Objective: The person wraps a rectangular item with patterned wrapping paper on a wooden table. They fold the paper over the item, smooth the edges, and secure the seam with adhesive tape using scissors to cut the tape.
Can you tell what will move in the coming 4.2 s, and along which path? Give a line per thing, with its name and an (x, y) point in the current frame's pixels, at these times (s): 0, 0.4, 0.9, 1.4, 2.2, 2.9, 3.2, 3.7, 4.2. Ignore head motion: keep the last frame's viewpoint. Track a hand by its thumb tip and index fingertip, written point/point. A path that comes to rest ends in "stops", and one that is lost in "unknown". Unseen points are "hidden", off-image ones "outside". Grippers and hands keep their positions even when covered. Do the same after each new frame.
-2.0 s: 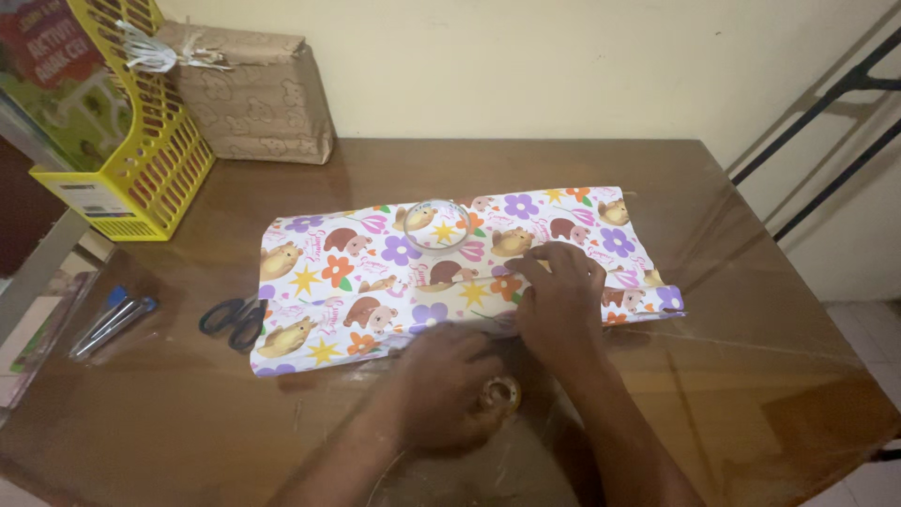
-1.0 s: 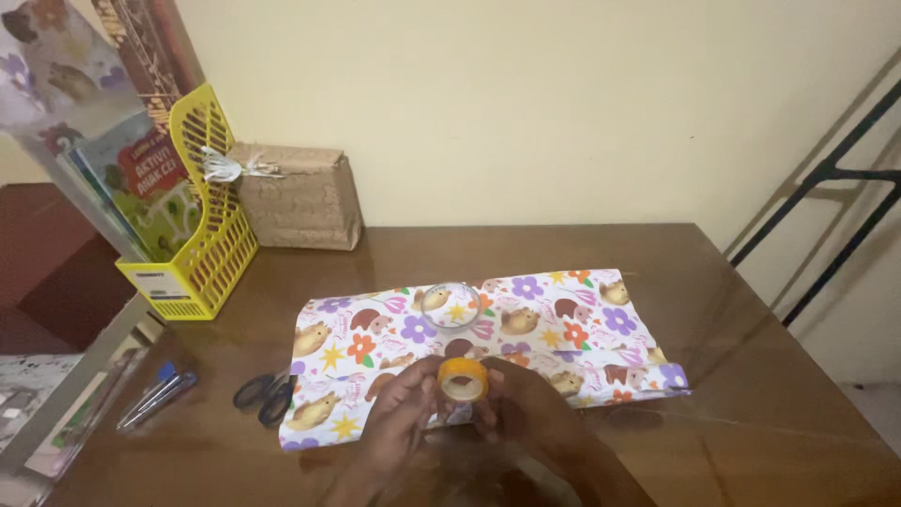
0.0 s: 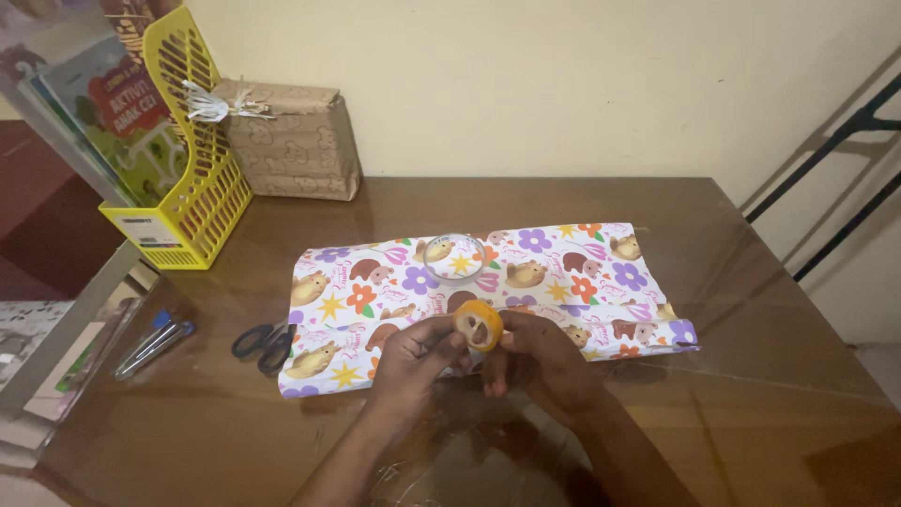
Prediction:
small yellow tape roll: (477, 327) (479, 333) (481, 340) (471, 332) (475, 339) (474, 340) (469, 336) (466, 343) (455, 367)
left hand: (461, 340)/(473, 328) (456, 339)/(470, 318) (467, 345)/(481, 331) (447, 327)/(467, 322) (459, 337)/(469, 313) (448, 329)/(463, 326) (441, 321)/(461, 318) (440, 319)/(463, 322) (447, 323)/(458, 316)
right hand: (508, 332)/(479, 340) (506, 333)/(489, 349) (503, 336)/(493, 356) (497, 328)/(478, 351) (489, 340)/(478, 355) (496, 348)/(477, 363) (495, 341)/(479, 360) (493, 345)/(476, 368) (474, 383)/(460, 356)

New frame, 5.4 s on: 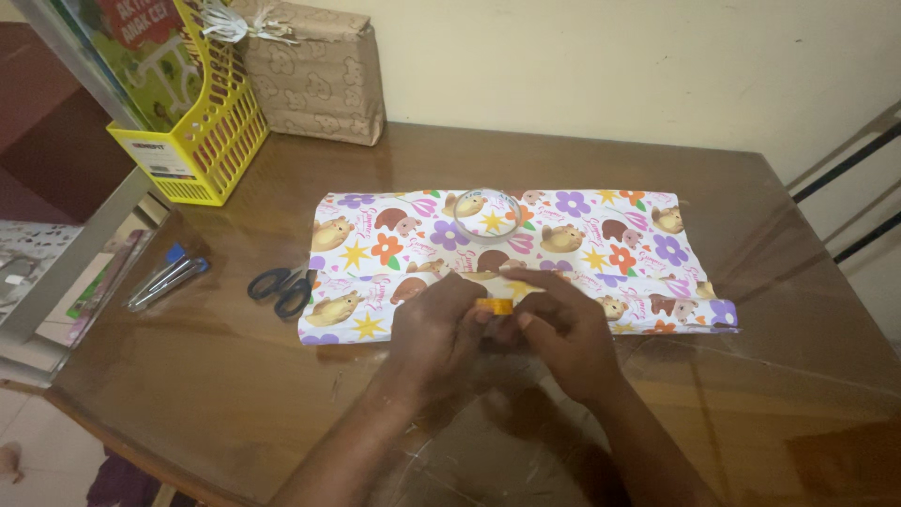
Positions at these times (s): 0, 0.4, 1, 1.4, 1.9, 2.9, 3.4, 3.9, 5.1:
small yellow tape roll: (493, 306) (486, 289) (486, 288) (488, 289) (497, 292) (492, 291) (504, 296) (515, 325) (504, 350)
left hand: (486, 305)/(479, 295) (487, 302)/(475, 284) (492, 309)/(479, 288) (497, 313)/(481, 293) (499, 313)/(485, 296) (494, 311)/(480, 295) (491, 310)/(489, 298) (519, 347)/(498, 331) (513, 370)/(504, 297)
right hand: (524, 319)/(506, 290) (516, 308)/(520, 289) (514, 305)/(518, 284) (518, 304)/(522, 294) (524, 303)/(526, 297) (520, 303)/(521, 296) (530, 296)/(524, 301) (542, 299)/(536, 302) (540, 320)/(526, 335)

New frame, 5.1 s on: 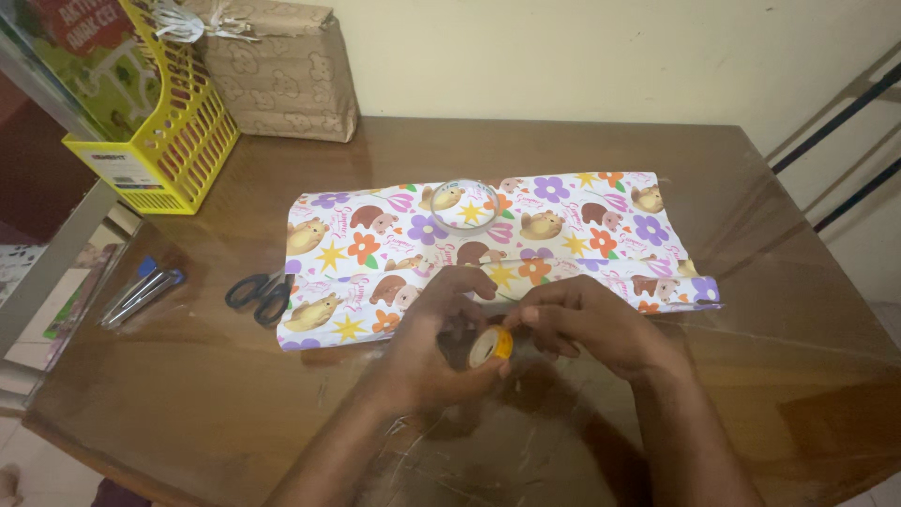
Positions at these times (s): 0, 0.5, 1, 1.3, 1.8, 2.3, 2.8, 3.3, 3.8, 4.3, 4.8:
small yellow tape roll: (491, 348) (490, 348) (492, 347) (495, 349) (499, 344) (498, 337) (495, 339) (493, 342) (481, 339) (244, 403) (140, 468)
black-handled scissors: (268, 293) (268, 293) (268, 293) (268, 293) (268, 293) (268, 293) (268, 293) (268, 293) (268, 293) (268, 293) (253, 264)
left hand: (502, 368)/(488, 293) (501, 368)/(488, 296) (502, 367)/(491, 295) (505, 368)/(503, 301) (509, 363)/(510, 307) (507, 360)/(507, 296) (506, 360)/(511, 294) (505, 365)/(520, 307) (493, 363)/(502, 292) (262, 419)/(233, 351) (161, 482)/(118, 420)
right hand: (527, 314)/(515, 331) (529, 312)/(522, 326) (527, 323)/(530, 329) (525, 311)/(523, 320) (526, 301)/(524, 317) (532, 292)/(527, 310) (532, 295)/(530, 308) (533, 302)/(531, 311) (556, 278)/(533, 281) (372, 349)/(377, 335) (195, 320)/(218, 268)

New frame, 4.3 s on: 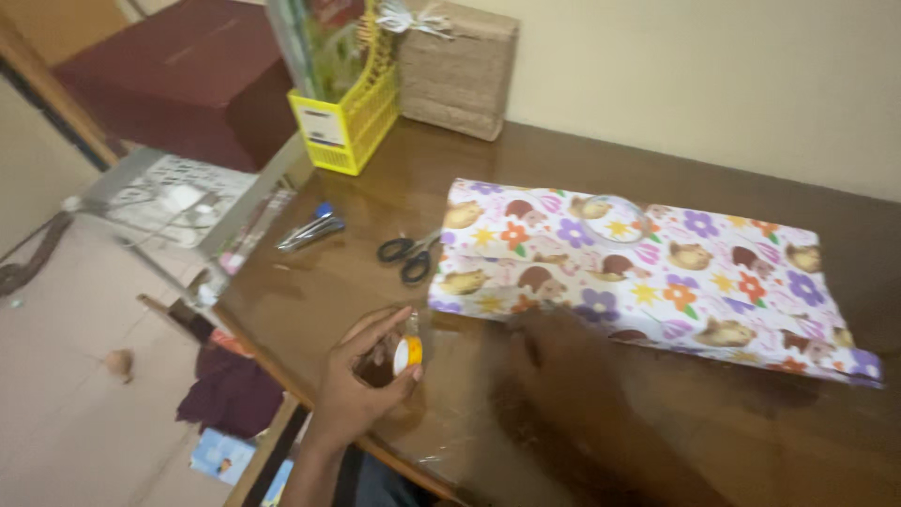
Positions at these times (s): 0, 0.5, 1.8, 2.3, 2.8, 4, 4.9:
small yellow tape roll: (407, 355) (314, 383) (377, 379) (387, 386) (388, 390) (393, 387) (513, 474)
black-handled scissors: (415, 251) (411, 246) (453, 370) (456, 374) (458, 375) (505, 410) (534, 433)
left hand: (417, 373)/(408, 310) (327, 399)/(309, 339) (381, 401)/(382, 339) (390, 408)/(397, 346) (388, 412)/(398, 349) (394, 410)/(407, 336) (490, 474)/(559, 401)
right hand: (517, 341)/(522, 331) (362, 279)/(390, 242) (470, 402)/(450, 364) (472, 398)/(452, 364) (470, 404)/(452, 369) (527, 433)/(505, 403) (565, 419)/(565, 384)

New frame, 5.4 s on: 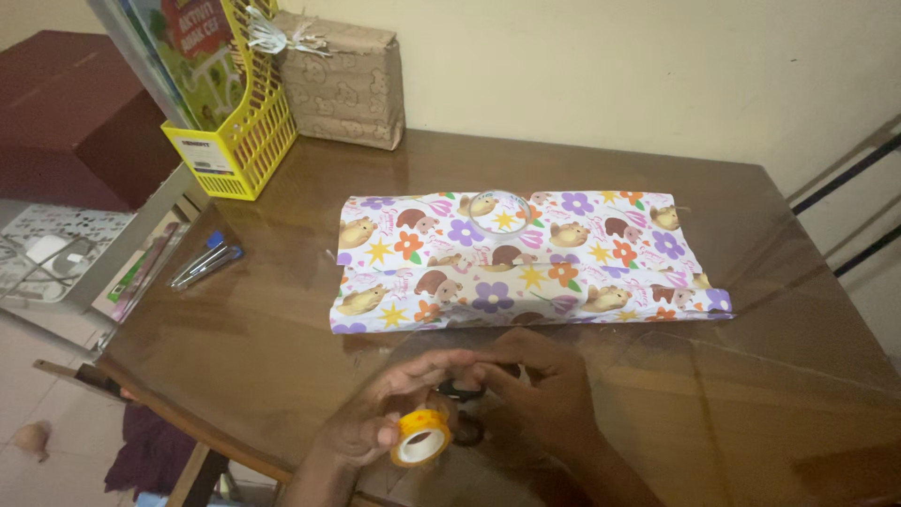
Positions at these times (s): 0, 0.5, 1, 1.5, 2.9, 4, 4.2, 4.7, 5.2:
small yellow tape roll: (421, 438) (447, 395) (333, 362) stops
left hand: (388, 430)/(468, 358) (442, 420)/(453, 327) (359, 373)/(336, 325) (516, 317)/(505, 242) (588, 305)/(572, 250) (581, 289)/(567, 243) (577, 293)/(570, 248) (579, 292)/(565, 249) (579, 294)/(568, 259)
right hand: (481, 376)/(476, 359) (527, 326)/(523, 325) (552, 228)/(554, 236) (532, 231)/(531, 240) (576, 218)/(580, 230) (588, 257)/(587, 254) (588, 261)/(586, 257) stops

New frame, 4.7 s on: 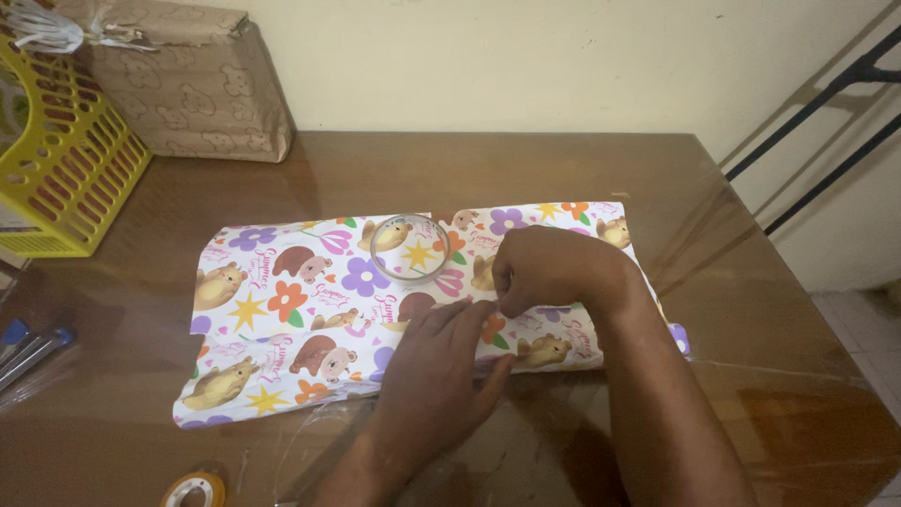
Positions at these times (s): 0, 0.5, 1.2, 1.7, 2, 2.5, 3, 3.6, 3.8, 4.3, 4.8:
small yellow tape roll: (194, 493) (194, 493) (194, 493) (194, 493) (194, 493) (194, 493) (194, 493) (194, 493) (194, 493) (194, 493) (208, 478)
left hand: (506, 361)/(485, 306) (508, 360)/(491, 316) (509, 361)/(491, 319) (508, 360)/(494, 321) (510, 360)/(493, 320) (510, 360)/(492, 321) (510, 358)/(493, 318) (509, 359)/(491, 320) (510, 358)/(490, 318) (508, 358)/(490, 330) outside/(160, 489)
right hand: (513, 313)/(514, 303) (510, 313)/(514, 302) (504, 316)/(510, 300) (511, 313)/(524, 303) (514, 306)/(528, 295) (505, 309)/(537, 295) (504, 311)/(530, 292) (511, 307)/(523, 277) (506, 308)/(523, 278) (503, 295)/(527, 266) (463, 286)/(480, 243)

